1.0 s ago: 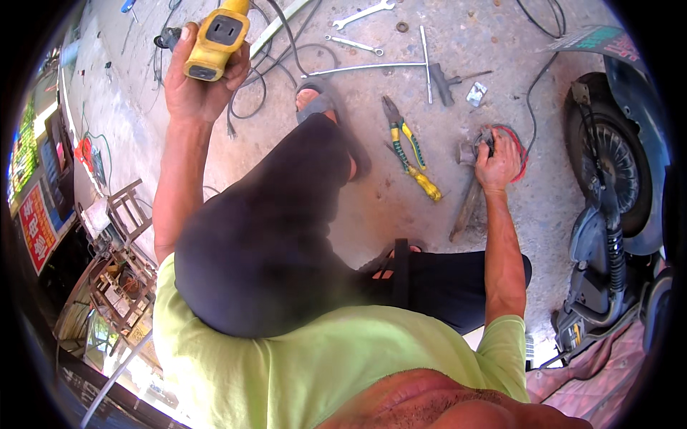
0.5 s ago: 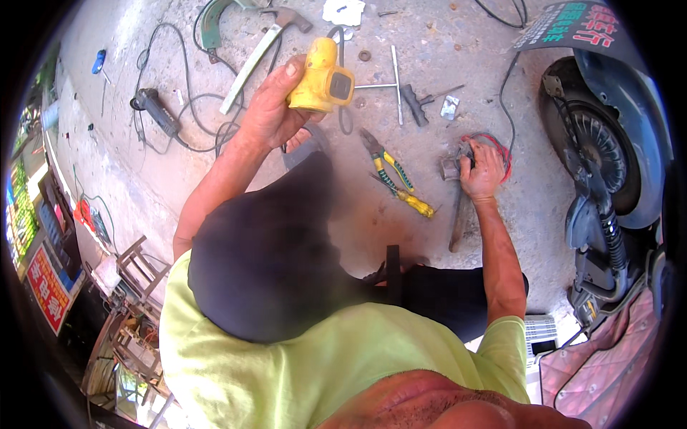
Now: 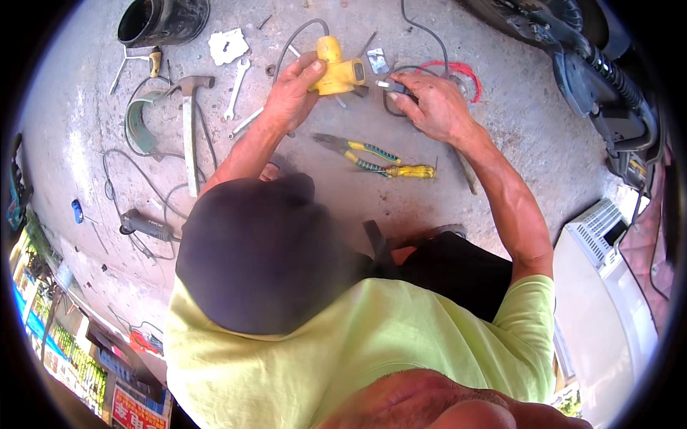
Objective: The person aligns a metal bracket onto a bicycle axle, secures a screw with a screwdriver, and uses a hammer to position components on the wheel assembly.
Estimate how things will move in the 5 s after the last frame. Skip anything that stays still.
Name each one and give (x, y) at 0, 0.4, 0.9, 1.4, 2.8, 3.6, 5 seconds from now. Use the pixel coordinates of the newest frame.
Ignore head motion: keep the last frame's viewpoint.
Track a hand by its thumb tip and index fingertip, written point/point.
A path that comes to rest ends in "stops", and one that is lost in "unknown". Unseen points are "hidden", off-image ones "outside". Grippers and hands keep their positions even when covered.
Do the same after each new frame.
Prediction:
yellow power socket block: (337, 71) (328, 88) (333, 104) (427, 117) (448, 140) stops
black power plug with cord: (396, 87) (375, 107) (363, 119) (454, 121) (463, 129) stops
crumpled white paper: (228, 46) (228, 46) (228, 46) (228, 46) (228, 46) (184, 89) (187, 85)
left hand: (318, 65)/(331, 58) (315, 77)/(323, 65) (330, 84)/(336, 80) (266, 103)/(268, 89) (190, 126)/(183, 116) (193, 114)/(186, 107) (141, 188)/(146, 193)
right hand: (399, 94)/(398, 76) (377, 106)/(380, 88) (374, 119)/(380, 108) (472, 116)/(462, 99) (483, 130)/(472, 114) stops

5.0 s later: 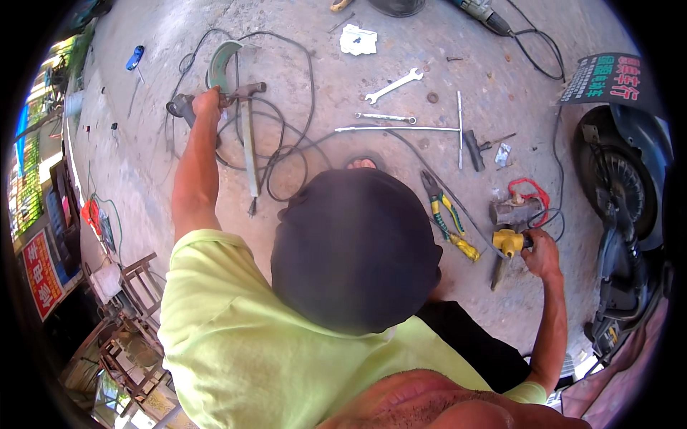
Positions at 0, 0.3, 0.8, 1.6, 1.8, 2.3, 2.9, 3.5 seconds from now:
sledgehammer with wooden handle: (511, 223) (511, 223) (511, 223) (511, 223) (511, 223) (511, 223) (511, 223) (526, 252)
left hand: (219, 85)/(219, 92) (218, 90)/(222, 99) (236, 59)/(225, 59) (298, 192)/(302, 174) (289, 204)/(291, 191) (325, 149)/(326, 131) (334, 107)/(332, 98) (343, 106)/(340, 96)
right hand: (527, 249)/(527, 235) (527, 248)/(527, 235) (528, 247)/(527, 234) (534, 247)/(533, 231) (535, 241)/(536, 227) (531, 226)/(534, 213) (520, 249)/(526, 240) (503, 250)/(512, 246)

